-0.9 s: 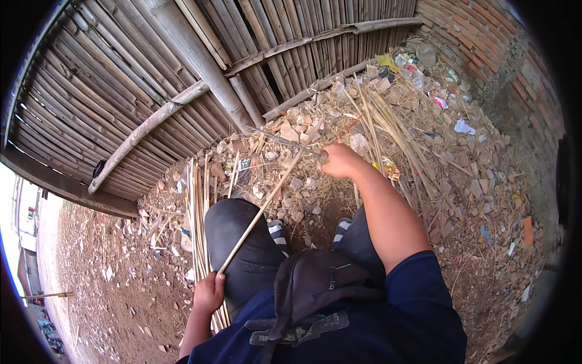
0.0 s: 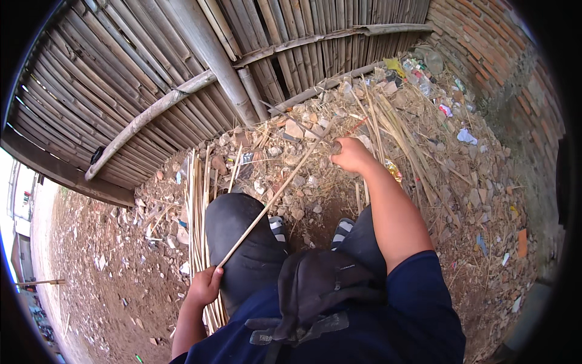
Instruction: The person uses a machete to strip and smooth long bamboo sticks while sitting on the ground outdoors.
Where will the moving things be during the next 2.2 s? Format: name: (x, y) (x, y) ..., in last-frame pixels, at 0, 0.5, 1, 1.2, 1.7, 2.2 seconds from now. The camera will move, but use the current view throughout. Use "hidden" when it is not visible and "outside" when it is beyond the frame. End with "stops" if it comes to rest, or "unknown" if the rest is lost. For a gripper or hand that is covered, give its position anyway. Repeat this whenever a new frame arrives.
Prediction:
long thin bamboo stick: (269, 205) (270, 190) (268, 192) (266, 193) (268, 196) (268, 201)
steel machete: (306, 130) (308, 122) (306, 132) (287, 140) (306, 132) (311, 120)

